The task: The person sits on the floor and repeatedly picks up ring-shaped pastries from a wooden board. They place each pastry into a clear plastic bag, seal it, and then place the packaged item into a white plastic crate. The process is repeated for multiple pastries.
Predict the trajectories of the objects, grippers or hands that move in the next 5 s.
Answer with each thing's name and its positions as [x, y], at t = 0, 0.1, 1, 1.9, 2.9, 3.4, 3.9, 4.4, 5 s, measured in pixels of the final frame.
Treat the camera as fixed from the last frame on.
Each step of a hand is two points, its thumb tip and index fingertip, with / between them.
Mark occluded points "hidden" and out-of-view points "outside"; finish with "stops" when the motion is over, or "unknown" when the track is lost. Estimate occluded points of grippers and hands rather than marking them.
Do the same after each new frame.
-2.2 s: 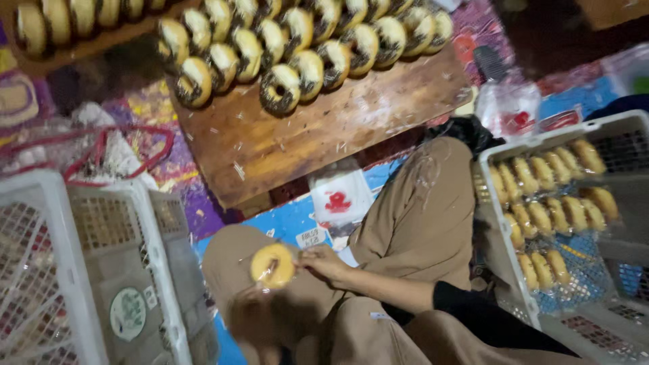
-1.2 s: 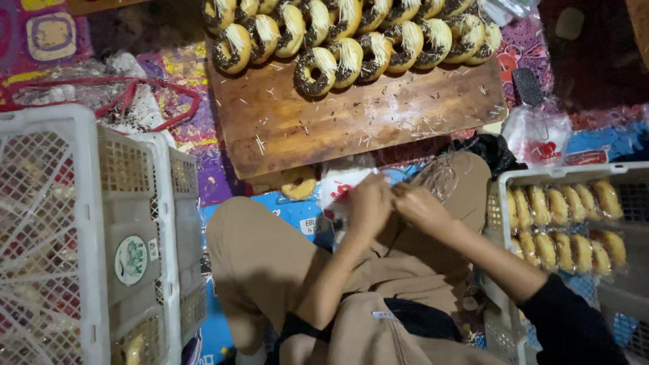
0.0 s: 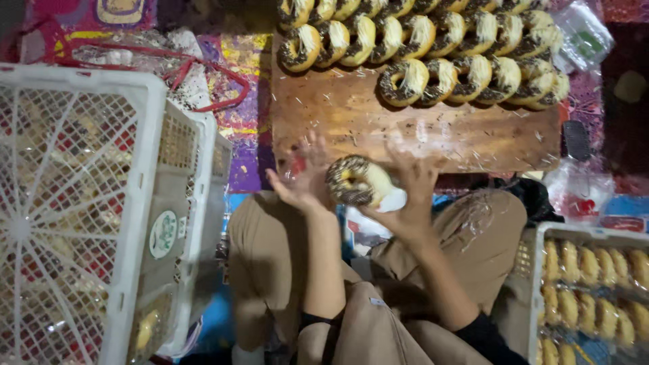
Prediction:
ring pastry with chocolate and cheese: [357, 182] [355, 190] [417, 281] [347, 272] [330, 195] stops
ring pastry with chocolate and cheese: [403, 82] [403, 82] [403, 82] [403, 82] [403, 82] [403, 82] [403, 82] [403, 82] [403, 97]
clear plastic bag with red logo: [302, 167] [340, 188] [428, 293] [350, 270] [330, 195] stops
clear plastic bag with red logo: hidden hidden [392, 219] [392, 219] [366, 215] [388, 224] [428, 176] [442, 154] [304, 162]
left hand: [268, 173]/[292, 147] [290, 178]/[319, 147] [400, 241]/[396, 230] [316, 233]/[319, 236] [309, 195]/[301, 190] [402, 214]/[404, 214] [452, 220]/[464, 193] [406, 195]/[394, 164] [275, 160]/[292, 145]
right hand: [357, 204]/[387, 144] [352, 217]/[384, 161] [431, 249]/[425, 214] [403, 245]/[391, 214] [375, 193]/[372, 180] [412, 242]/[408, 228] [424, 204]/[419, 182] [411, 181]/[427, 141] [400, 119]/[412, 66]

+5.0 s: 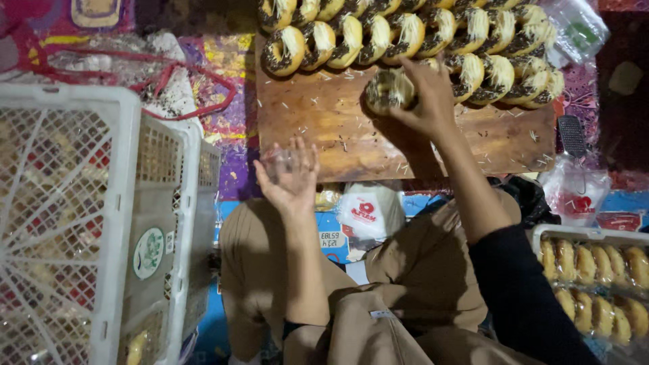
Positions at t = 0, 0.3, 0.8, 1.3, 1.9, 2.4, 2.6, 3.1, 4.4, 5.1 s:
ring pastry with chocolate and cheese: [390, 92] [378, 168] [374, 210] [365, 212] [356, 237] [382, 230] [398, 229] [431, 318] [303, 280] [267, 242]
clear plastic bag with red logo: [288, 165] [306, 166] [343, 192] [352, 204] [346, 228] [376, 227] [389, 228] [428, 312] [300, 274] [266, 247]
left hand: [256, 164]/[275, 147] [279, 167]/[292, 146] [304, 187]/[318, 161] [340, 203]/[361, 172] [327, 228]/[355, 184] [333, 200]/[351, 190] [350, 208]/[351, 196] [402, 250]/[402, 237] [253, 238]/[256, 237] [240, 257]/[241, 262]
right hand: [387, 116]/[399, 60] [375, 180]/[408, 127] [371, 226]/[411, 166] [383, 234]/[409, 185] [384, 246]/[395, 190] [405, 218]/[417, 169] [423, 203]/[448, 157] [443, 273]/[427, 232] [323, 241]/[328, 242] [296, 239]/[299, 244]

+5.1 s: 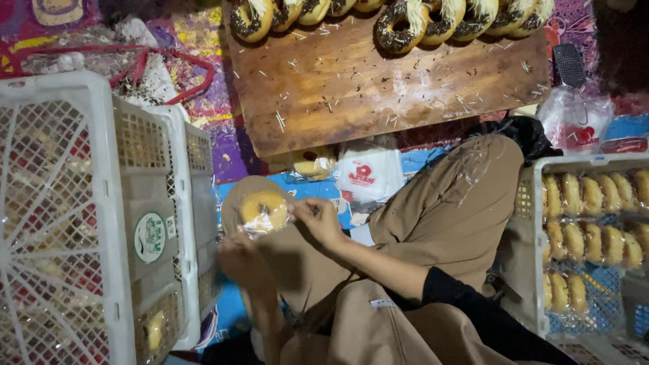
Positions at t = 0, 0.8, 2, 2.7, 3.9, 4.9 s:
ring pastry with chocolate and cheese: [264, 211] [306, 167] [310, 162] stops
ring pastry with chocolate and cheese: [402, 25] [402, 25] [402, 25] [397, 26] [394, 179] [400, 231]
clear plastic bag with red logo: [264, 215] [306, 167] [310, 163] stops
clear plastic bag with red logo: [367, 172] [356, 174] [444, 115] [290, 106] [394, 195] [415, 262]
left hand: [242, 230]/[244, 235] [299, 171]/[286, 167] [382, 141]/[369, 114] [265, 117]/[273, 106] [370, 180]/[373, 154] [383, 242]/[379, 231]
right hand: [293, 206]/[297, 211] [367, 166]/[366, 152] [418, 139]/[414, 109] [407, 55]/outside [408, 185]/[432, 144] [400, 240]/[402, 228]

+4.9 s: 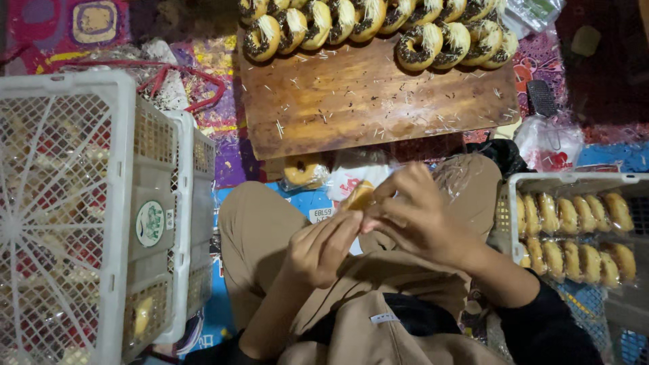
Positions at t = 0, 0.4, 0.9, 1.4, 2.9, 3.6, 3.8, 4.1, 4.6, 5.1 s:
ring pastry with chocolate and cheese: [302, 170] [302, 170] [302, 170] [302, 170] [260, 291] hidden hidden hidden hidden hidden
ring pastry with chocolate and cheese: [357, 198] [278, 225] [269, 203] [288, 203] [247, 278] hidden hidden hidden hidden hidden
stack of bagged pastries: hidden hidden hidden hidden [271, 296] [632, 338] [638, 347] [610, 319] [615, 327] [615, 327]
clear plastic bag with red logo: [355, 200] [282, 227] [273, 202] [295, 208] hidden hidden hidden hidden hidden hidden
left hand: [355, 229]/[352, 217] [257, 222]/[257, 221] [243, 199]/[242, 202] [271, 217]/[270, 223] [291, 343]/[261, 288] [437, 304]/[427, 246] [411, 264]/[410, 236] [384, 253]/[385, 236] [378, 238]/[364, 212] [370, 218]/[346, 199]
right hand: [372, 231]/[373, 219] [414, 183]/[408, 159] [303, 186]/[303, 192] [309, 201]/[313, 195] [292, 332]/[258, 289] [572, 344]/[618, 326] [594, 339]/[637, 339] [577, 318]/[624, 311] [381, 196]/[381, 186] [373, 191]/[372, 183]

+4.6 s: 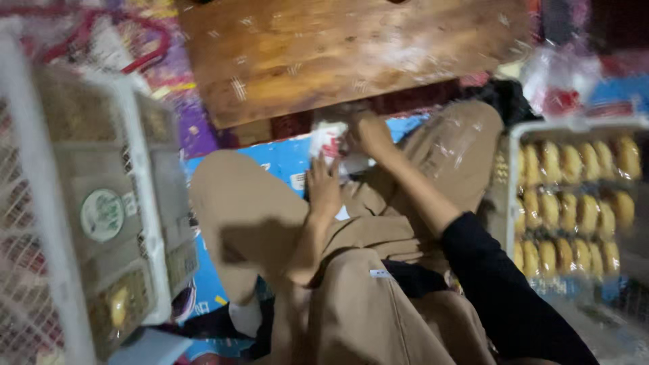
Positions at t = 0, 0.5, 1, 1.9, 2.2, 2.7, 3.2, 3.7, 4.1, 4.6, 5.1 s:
ring pastry with chocolate and cheese: outside outside outside outside [324, 107] [314, 136] [356, 226] [253, 253] [251, 192] [277, 154] [278, 140]
clear plastic bag with red logo: [333, 147] [340, 144] [337, 154] [255, 87] [291, 105] [311, 132] [355, 226] [258, 251] [252, 191] [277, 154] [278, 140]
left hand: [352, 184]/[335, 157] [341, 164]/[314, 145] [381, 138]/[386, 124] [224, 89]/[244, 76] [262, 102]/[270, 80] [316, 123]/[328, 106] [349, 191]/[340, 186] [296, 234]/[298, 222] [238, 182]/[234, 180] [259, 162]/[257, 170] [325, 135]/[316, 128]
right hand: [352, 137]/[352, 126] [345, 131]/[343, 122] [375, 156]/[363, 138] [389, 22]/outside [331, 136]/[358, 94] [356, 144]/[357, 120] [382, 175]/[367, 152] [379, 149]/[376, 132] [295, 168]/[292, 160] [337, 138]/[341, 132] [346, 149]/[348, 143]

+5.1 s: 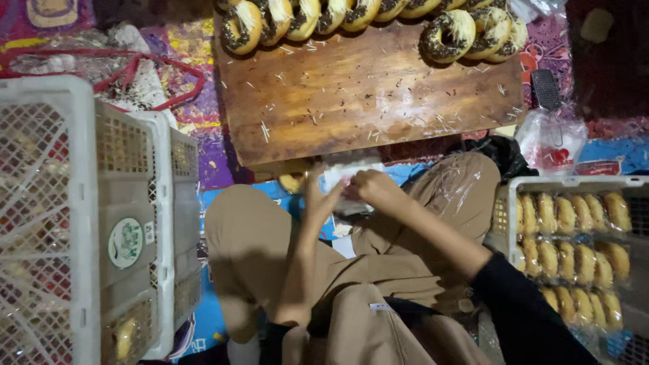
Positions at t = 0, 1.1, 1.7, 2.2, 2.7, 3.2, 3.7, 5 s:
ring pastry with chocolate and cheese: [447, 35] [399, 107] [348, 188] [368, 216] [378, 233] [323, 279] [278, 233] [303, 175]
clear plastic bag with red logo: [347, 185] [297, 148] [339, 182] [352, 210] [372, 227] [319, 275] [278, 232] [303, 175]
clear plastic bag with red logo: hidden [360, 183] [360, 183] [360, 183] [360, 183] [360, 183] [360, 183] [384, 169]
left hand: [339, 178]/[330, 170] [271, 141]/[289, 126] [343, 194]/[328, 165] [337, 209]/[323, 187] [362, 260]/[354, 264] [300, 278]/[295, 271] [255, 243]/[255, 247] [360, 149]/[370, 134]
right hand: [357, 191]/[359, 186] [405, 132]/[427, 68] [369, 193]/[384, 157] [368, 239]/[363, 214] [377, 267]/[369, 257] [434, 199]/[437, 182] [302, 227]/[306, 233] [385, 208]/[375, 152]

